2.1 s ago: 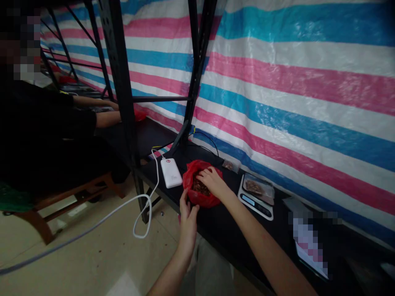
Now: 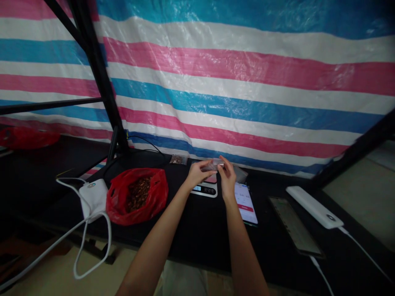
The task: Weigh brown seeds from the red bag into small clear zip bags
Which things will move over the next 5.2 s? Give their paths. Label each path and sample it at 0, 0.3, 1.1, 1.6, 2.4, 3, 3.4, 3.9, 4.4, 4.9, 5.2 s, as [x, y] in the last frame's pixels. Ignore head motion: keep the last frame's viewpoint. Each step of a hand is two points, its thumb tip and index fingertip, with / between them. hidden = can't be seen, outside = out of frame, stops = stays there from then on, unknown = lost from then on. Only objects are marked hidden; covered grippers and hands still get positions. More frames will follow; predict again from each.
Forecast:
small clear zip bag: [208, 167] [207, 166] [208, 173] [202, 172] [202, 172] [201, 173] [201, 170] [204, 174] [206, 172] [205, 177] [205, 178]
small clear plastic scoop cup: [217, 164] [217, 163] [226, 168] [224, 173] [222, 174] hidden hidden hidden hidden hidden hidden
left hand: [216, 172]/[214, 162] [216, 171]/[214, 161] [205, 164]/[203, 154] [184, 158]/[180, 156] [183, 157]/[184, 157] [184, 157]/[190, 163] [196, 162]/[197, 160] [201, 163]/[202, 167] [200, 160]/[202, 164] [204, 164]/[204, 167] [204, 164]/[204, 167]
right hand: [219, 166]/[221, 157] [220, 165]/[221, 156] [224, 168]/[227, 163] [222, 173]/[226, 173] [222, 176]/[227, 172] [211, 173]/[213, 172] [209, 172]/[208, 171] [214, 168]/[214, 164] [215, 167]/[213, 167] [212, 169]/[210, 169] [211, 168]/[209, 169]

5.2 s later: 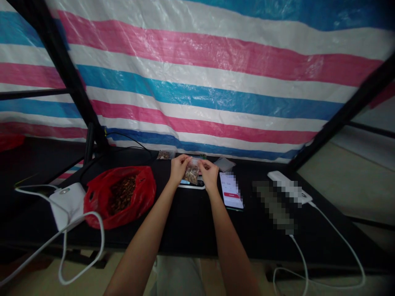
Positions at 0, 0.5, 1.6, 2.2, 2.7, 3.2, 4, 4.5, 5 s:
small clear zip bag: [193, 171] [193, 173] [195, 170] [173, 153] [168, 156] stops
small clear zip bag: hidden hidden hidden [219, 162] [201, 156] [197, 157] [192, 163] [194, 162] [195, 166]
left hand: [191, 158]/[191, 161] [194, 160]/[194, 162] [189, 157]/[190, 160] [177, 154]/[177, 149] [187, 159]/[191, 161] [188, 160]/[187, 163] [187, 163]/[189, 166] [190, 166]/[192, 163] [197, 176]/[198, 162]
right hand: [199, 161]/[196, 162] [198, 162]/[197, 162] [204, 160]/[200, 160] [222, 161]/[222, 161] [211, 153]/[207, 151] [211, 155]/[210, 149] [195, 162]/[194, 163] stops

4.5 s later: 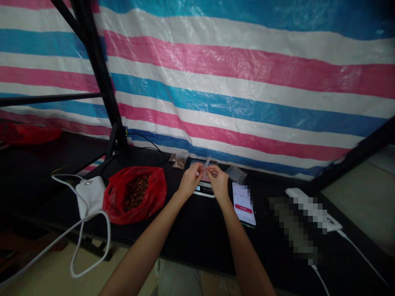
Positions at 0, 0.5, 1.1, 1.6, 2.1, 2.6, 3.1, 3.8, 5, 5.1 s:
red plastic bag of seeds: [135, 194] [135, 194] [135, 194] [135, 194] [135, 194] [135, 194] [145, 195] [147, 187] [140, 189] [140, 189]
small clear plastic scoop cup: hidden hidden hidden [224, 171] [220, 174] [165, 165] [151, 186] [147, 188] [214, 164] [215, 164]
left hand: [202, 172]/[204, 170] [209, 183]/[211, 169] [206, 177]/[203, 166] [205, 174]/[201, 162] [208, 175]/[203, 155] [126, 181]/[119, 165] [133, 181]/[133, 180] [135, 168]/[141, 169] [210, 176]/[207, 164] [210, 175]/[208, 163]
right hand: [208, 170]/[207, 169] [207, 172]/[205, 170] [204, 170]/[202, 171] [220, 169]/[219, 164] [221, 178]/[224, 174] [169, 173]/[172, 163] [156, 191]/[154, 181] [154, 193]/[148, 184] [213, 166]/[218, 160] [213, 166]/[218, 160]

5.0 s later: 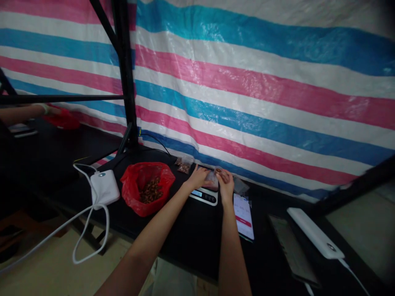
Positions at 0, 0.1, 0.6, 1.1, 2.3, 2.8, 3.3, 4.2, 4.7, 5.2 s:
small clear zip bag: [210, 178] [211, 179] [207, 174] [206, 172] [202, 180] [202, 180] [202, 180] [211, 178] [212, 174] [209, 175]
small clear plastic scoop cup: [219, 173] [220, 173] [217, 170] [215, 170] [160, 187] [153, 191] [152, 189] [227, 171] [220, 173] [218, 173]
left hand: [214, 184]/[212, 171] [213, 183]/[212, 171] [212, 178]/[212, 168] [212, 178]/[211, 169] [136, 201]/[130, 199] [131, 198]/[139, 203] [129, 199]/[130, 194] [214, 184]/[215, 172] [216, 181]/[216, 169] [217, 182]/[217, 171]
right hand: [217, 174]/[222, 169] [218, 174]/[222, 170] [217, 173]/[222, 167] [218, 173]/[221, 165] [164, 192]/[156, 189] [158, 198]/[151, 191] [153, 196]/[153, 184] [230, 177]/[231, 173] [224, 175]/[225, 168] [223, 175]/[224, 168]

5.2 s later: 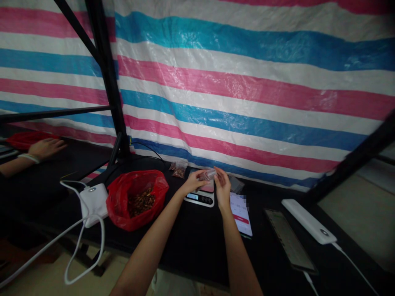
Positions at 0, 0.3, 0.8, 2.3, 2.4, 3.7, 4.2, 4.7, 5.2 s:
small clear zip bag: [203, 177] [204, 175] [194, 181] [195, 183] [195, 183] [204, 176] [202, 175] [203, 175] [206, 179]
small clear plastic scoop cup: [211, 174] [216, 172] [207, 172] [140, 200] [138, 199] [215, 171] [210, 173] [214, 173] [215, 171]
left hand: [211, 183]/[210, 172] [209, 181]/[208, 169] [185, 199]/[185, 186] [126, 210]/[126, 203] [125, 212]/[122, 205] [207, 180]/[205, 171] [208, 181]/[206, 172] [208, 180]/[207, 172] [208, 179]/[207, 168]
right hand: [216, 175]/[216, 169] [219, 175]/[219, 169] [208, 177]/[211, 174] [143, 204]/[141, 195] [144, 202]/[143, 192] [221, 175]/[222, 169] [215, 175]/[215, 170] [218, 175]/[218, 169] [218, 175]/[219, 175]

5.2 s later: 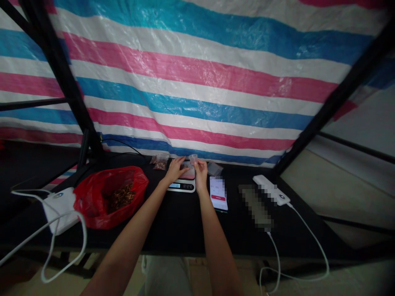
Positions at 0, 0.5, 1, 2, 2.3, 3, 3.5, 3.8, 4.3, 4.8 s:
red plastic bag of seeds: [112, 197] [112, 197] [120, 195] [121, 193] [121, 192] [108, 198] stops
small clear zip bag: [186, 168] [175, 171] [175, 171] [175, 171] [175, 171] [175, 171] [186, 168] [187, 166] [181, 165] [175, 162]
small clear plastic scoop cup: [194, 160] [175, 167] [118, 191] [115, 200] [116, 201] [139, 176] [198, 159] [199, 159] [190, 161] [195, 158]
left hand: [189, 168]/[187, 158] [92, 225]/[90, 217] [103, 210]/[98, 202] [98, 212]/[87, 206] [98, 208]/[87, 202] [107, 215]/[85, 209] [190, 172]/[187, 160] [191, 169]/[190, 159] [187, 170]/[187, 161] [181, 163]/[181, 155]
right hand: [196, 163]/[198, 162] [176, 170]/[176, 162] [123, 191]/[113, 192] [122, 203]/[109, 200] [119, 205]/[107, 201] [141, 182]/[145, 171] [201, 162]/[203, 156] [203, 162]/[203, 159] [194, 162]/[192, 157] [199, 161]/[200, 159]

